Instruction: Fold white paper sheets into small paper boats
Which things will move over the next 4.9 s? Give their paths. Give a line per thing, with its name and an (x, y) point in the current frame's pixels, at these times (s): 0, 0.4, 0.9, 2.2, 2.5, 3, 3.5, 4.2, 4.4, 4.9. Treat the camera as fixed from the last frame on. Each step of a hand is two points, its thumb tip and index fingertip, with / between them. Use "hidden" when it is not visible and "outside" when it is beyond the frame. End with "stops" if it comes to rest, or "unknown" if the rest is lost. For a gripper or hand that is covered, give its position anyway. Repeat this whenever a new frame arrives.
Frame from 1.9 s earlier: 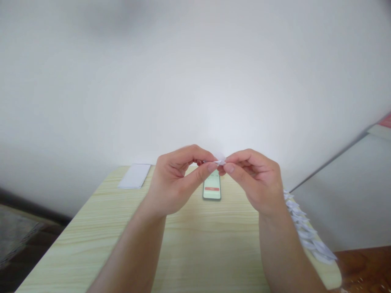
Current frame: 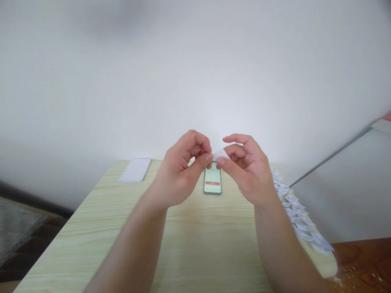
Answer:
small white paper boat: (221, 155) (215, 168) (212, 155) (220, 153) (218, 154) (215, 156) (217, 160) (218, 164) (217, 163) (216, 154)
left hand: (216, 156)/(211, 156) (212, 160)/(212, 164) (210, 150)/(205, 156) (215, 146)/(214, 155) (215, 145)/(213, 153) (212, 152)/(212, 156) (214, 162)/(213, 165) (215, 167)/(216, 173) (215, 166)/(216, 171) (207, 152)/(210, 153)
right hand: (219, 160)/(226, 142) (213, 172)/(215, 155) (216, 163)/(218, 152) (223, 154)/(225, 149) (223, 155)/(221, 149) (224, 155)/(217, 153) (217, 161)/(218, 159) (222, 166)/(219, 165) (221, 165)/(219, 163) (224, 154)/(220, 151)

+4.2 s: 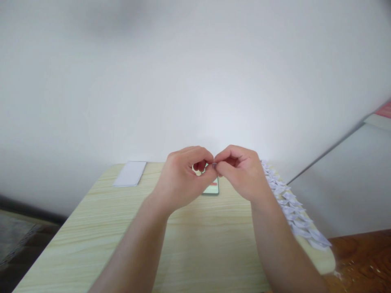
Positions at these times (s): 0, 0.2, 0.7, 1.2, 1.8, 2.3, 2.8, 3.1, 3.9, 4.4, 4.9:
small white paper boat: (214, 165) (213, 164) (212, 155) (218, 156) (211, 157) (214, 156) (208, 173) (206, 216) (216, 221) (247, 187) (247, 184)
left hand: (211, 168)/(212, 174) (211, 167)/(212, 172) (202, 153)/(205, 154) (210, 161)/(211, 156) (206, 158)/(206, 156) (210, 159)/(210, 161) (206, 171)/(205, 178) (198, 212)/(198, 205) (211, 211)/(210, 204) (191, 203)/(190, 200) (161, 201)/(162, 197)
right hand: (218, 166)/(215, 166) (217, 165)/(214, 164) (220, 155)/(215, 152) (219, 153)/(217, 153) (216, 156)/(213, 156) (214, 159)/(215, 160) (210, 175)/(213, 180) (212, 212)/(207, 202) (226, 223)/(224, 224) (249, 188)/(251, 184) (247, 181)/(250, 178)

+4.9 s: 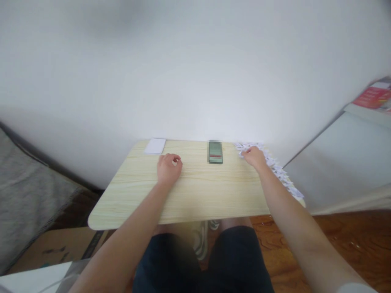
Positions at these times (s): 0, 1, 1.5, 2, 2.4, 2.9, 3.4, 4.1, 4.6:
left hand: (179, 161)/(179, 160) (154, 153)/(153, 152) (154, 152)/(154, 152) (156, 152)/(157, 152) (162, 150)/(156, 152) (161, 153)/(157, 151) stops
right hand: (242, 154)/(246, 153) (213, 172)/(214, 176) stops

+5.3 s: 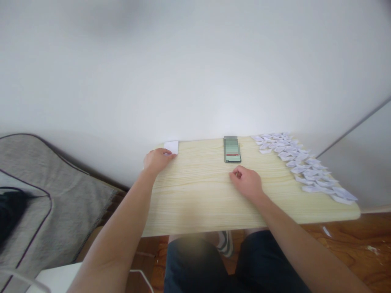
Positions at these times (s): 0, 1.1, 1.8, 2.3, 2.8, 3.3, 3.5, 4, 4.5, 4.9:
stack of white paper: (170, 147) (170, 147) (170, 147) (169, 147) (152, 150) (147, 147) hidden hidden hidden hidden
white paper sheet: hidden hidden (181, 147) (190, 155) (190, 155) (190, 155) (190, 155) (196, 150) (202, 132) (205, 117)
left hand: (176, 154)/(171, 155) (170, 152)/(171, 151) (175, 152)/(179, 147) (175, 151)/(169, 145) (160, 152)/(151, 149) (157, 151)/(146, 143) (175, 151)/(168, 141) (196, 151)/(196, 150) (200, 135)/(205, 133) (202, 112)/(206, 114)
right hand: (233, 174)/(234, 177) (232, 173)/(234, 176) (232, 173)/(234, 177) (232, 173)/(234, 177) (232, 173)/(234, 177) (230, 170)/(233, 175) (231, 161)/(233, 165) (210, 149)/(212, 152) (201, 127)/(209, 136) (203, 103)/(213, 114)

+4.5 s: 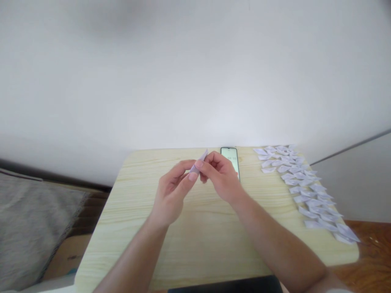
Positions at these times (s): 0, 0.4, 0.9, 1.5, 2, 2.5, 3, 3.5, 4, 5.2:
white paper sheet: (198, 164) (206, 158) (206, 154) (198, 156) (180, 133) (193, 144) (226, 140) (235, 130) (223, 131) (235, 152)
white paper sheet: hidden hidden hidden (203, 150) (200, 138) (190, 175) stops
left hand: (195, 175)/(203, 167) (203, 159)/(209, 157) (204, 160)/(208, 152) (200, 160)/(205, 161) (171, 137)/(168, 132) (179, 146)/(175, 144) (210, 131)/(212, 125) (224, 133)/(224, 133) (216, 128)/(217, 141) (225, 134)/(219, 163)
right hand: (198, 163)/(208, 171) (206, 142)/(220, 153) (204, 135)/(217, 147) (194, 154)/(214, 152) (203, 141)/(206, 142) (206, 142)/(205, 144) (236, 134)/(228, 130) (256, 132)/(245, 119) (246, 147)/(238, 122) (243, 137)/(247, 152)

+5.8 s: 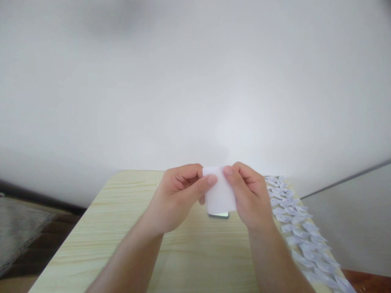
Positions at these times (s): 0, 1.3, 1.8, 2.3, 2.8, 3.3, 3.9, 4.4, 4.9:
white paper sheet: (219, 190) (218, 179) (214, 171) (217, 180) (215, 170) (226, 175) (219, 178) stops
left hand: (216, 179)/(205, 198) (219, 179)/(218, 184) (213, 171)/(213, 173) (209, 175)/(215, 173) (202, 169)/(211, 168) (208, 189)/(217, 179) (217, 179)/(215, 175) (216, 181)/(216, 177) (216, 179)/(218, 178)
right hand: (227, 168)/(231, 189) (230, 168)/(227, 180) (221, 174)/(222, 178) (226, 174)/(223, 170) (233, 165)/(218, 166) (231, 176)/(232, 175) (222, 179)/(225, 177) (226, 176)/(225, 174) (225, 178)/(228, 176)

